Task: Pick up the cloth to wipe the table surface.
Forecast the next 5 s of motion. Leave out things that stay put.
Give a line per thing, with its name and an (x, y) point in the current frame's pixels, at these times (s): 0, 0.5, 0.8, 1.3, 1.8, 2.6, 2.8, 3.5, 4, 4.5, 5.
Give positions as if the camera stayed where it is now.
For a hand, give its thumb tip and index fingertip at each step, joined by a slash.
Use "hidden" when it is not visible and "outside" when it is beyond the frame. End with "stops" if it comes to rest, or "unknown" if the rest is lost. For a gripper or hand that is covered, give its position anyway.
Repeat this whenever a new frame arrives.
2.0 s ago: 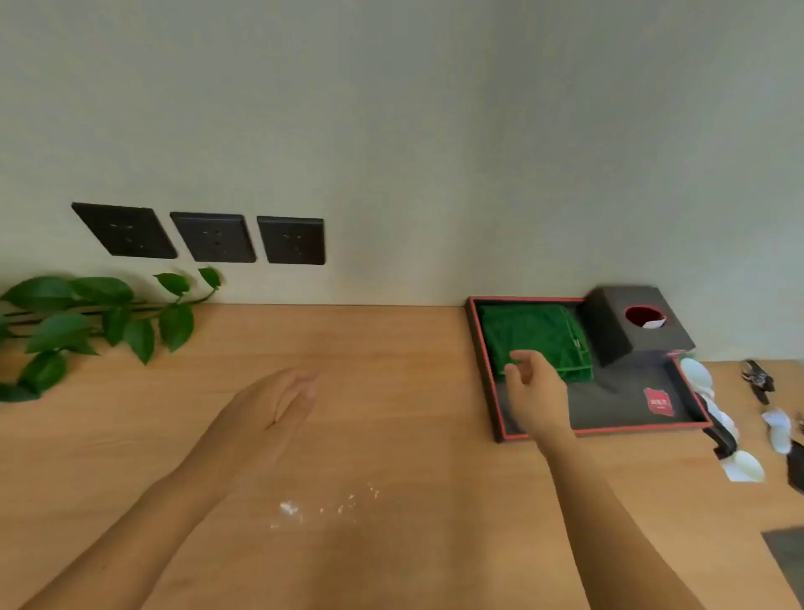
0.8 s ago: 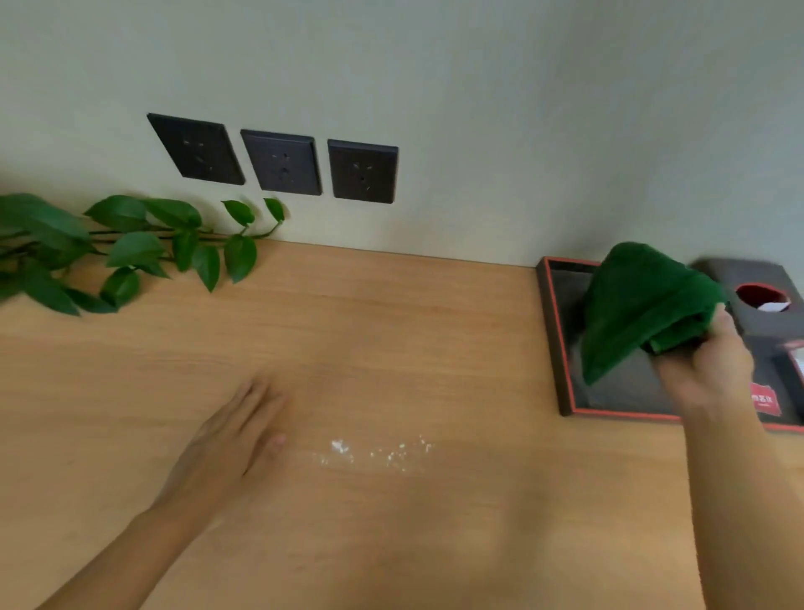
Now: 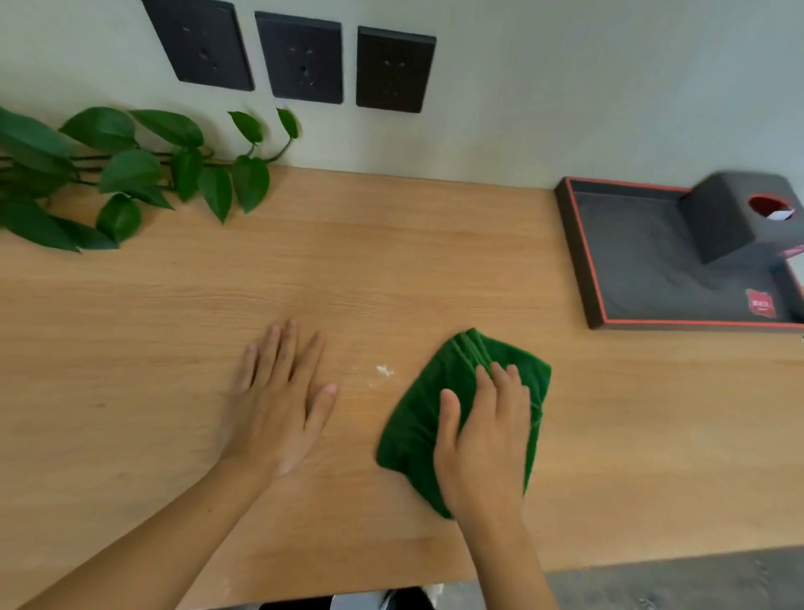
green cloth: (462, 418) (465, 421) (426, 424) (453, 338) (401, 420) (417, 405) (425, 338) (413, 440) (381, 342) (468, 390) (402, 418)
right hand: (453, 392)/(483, 372) (442, 389)/(470, 344) (375, 398)/(399, 342) (403, 310)/(426, 267) (347, 428)/(352, 358) (360, 405)/(367, 347) (376, 321)/(382, 276) (350, 463)/(370, 386) (322, 338)/(332, 290) (430, 376)/(446, 326) (350, 427)/(367, 361)

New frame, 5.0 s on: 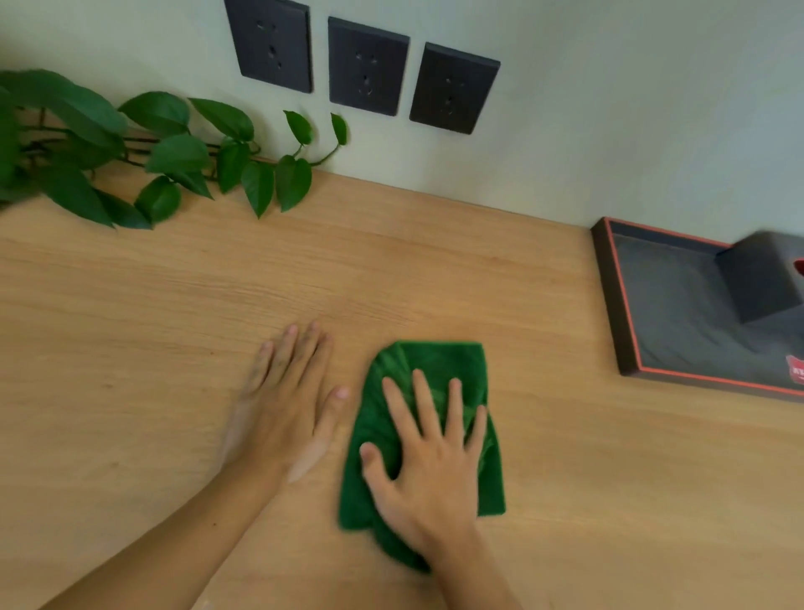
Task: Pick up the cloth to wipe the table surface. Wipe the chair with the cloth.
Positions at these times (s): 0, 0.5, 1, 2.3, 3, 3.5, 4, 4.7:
green cloth: (422, 443) (385, 361) (378, 369) hidden outside outside outside outside
left hand: (339, 378)/(323, 333) (311, 381)/(316, 334) (336, 359)/(331, 334) unknown
right hand: (362, 446)/(388, 377) (345, 329)/(361, 287) (371, 325)/(371, 270) unknown

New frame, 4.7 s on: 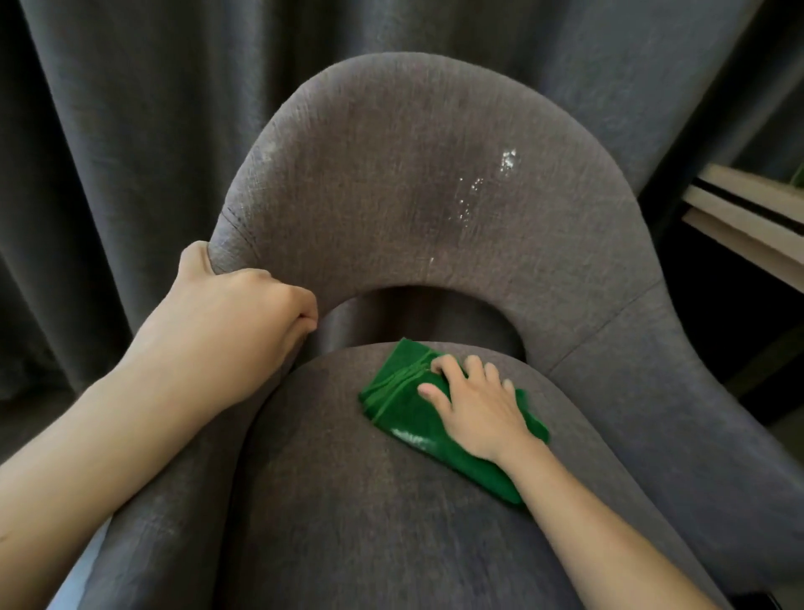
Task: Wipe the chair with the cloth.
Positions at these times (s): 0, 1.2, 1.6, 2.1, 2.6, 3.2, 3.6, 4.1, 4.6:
green cloth: (446, 415) (439, 507) (436, 392) (516, 395) (344, 522) (390, 476) (483, 404) (450, 448) (490, 379)
left hand: (306, 310)/(303, 329) (332, 352)/(289, 348) (304, 363)/(295, 346) (305, 364)/(307, 340) (294, 363)/(305, 322) (309, 344)/(315, 274) (312, 337)/(316, 280) (303, 294)/(307, 232) (350, 135)/(303, 57)
right hand: (424, 383)/(434, 371) (401, 497)/(424, 469) (407, 357)/(428, 343) (508, 361)/(527, 361) (312, 490)/(353, 446) (360, 431)/(382, 406) (469, 363)/(488, 357) (418, 401)/(446, 381) (517, 361)/(503, 345)

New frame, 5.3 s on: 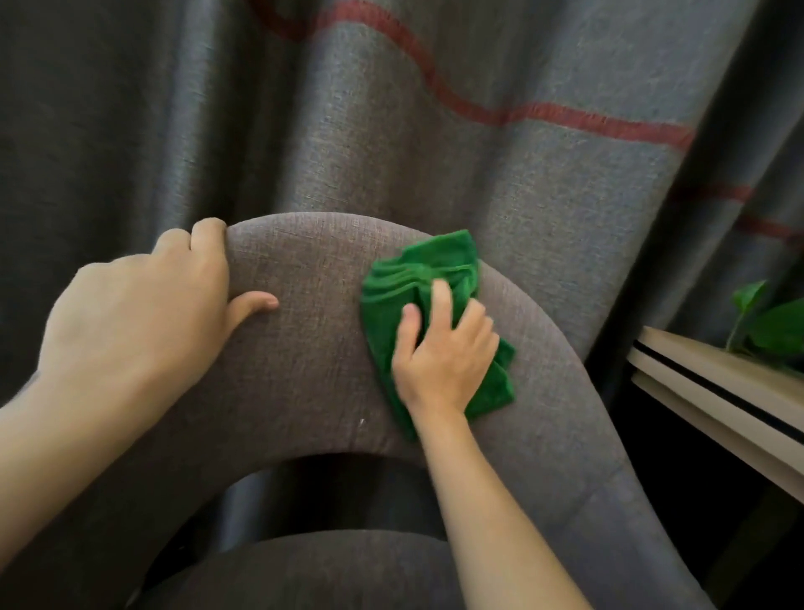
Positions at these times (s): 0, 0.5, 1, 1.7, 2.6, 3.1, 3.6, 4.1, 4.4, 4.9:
green cloth: (430, 327) (372, 412) (390, 385) (345, 377) (332, 367) (337, 358) (468, 346) (423, 349) (402, 342) (496, 351)
right hand: (413, 305)/(438, 289) (342, 402)/(368, 373) (370, 370)/(401, 356) (336, 356)/(368, 343) (317, 345)/(346, 321) (334, 335)/(368, 327) (461, 321)/(491, 317) (417, 323)/(446, 312) (398, 315)/(428, 315) (483, 320)/(514, 312)

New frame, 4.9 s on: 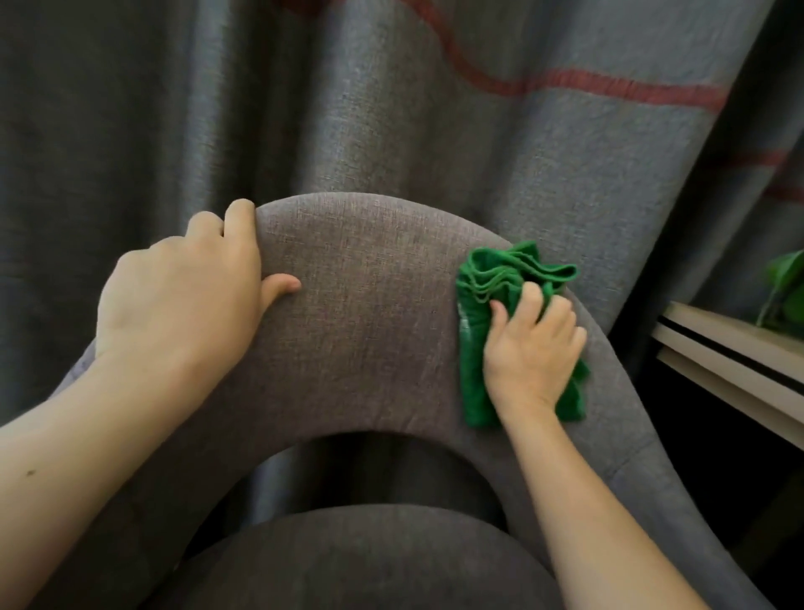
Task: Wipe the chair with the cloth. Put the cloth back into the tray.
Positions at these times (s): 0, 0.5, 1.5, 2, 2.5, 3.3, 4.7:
green cloth: (518, 330) (503, 349) hidden hidden hidden hidden hidden
right hand: (503, 299)/(536, 290) (543, 302)/(539, 303) unknown

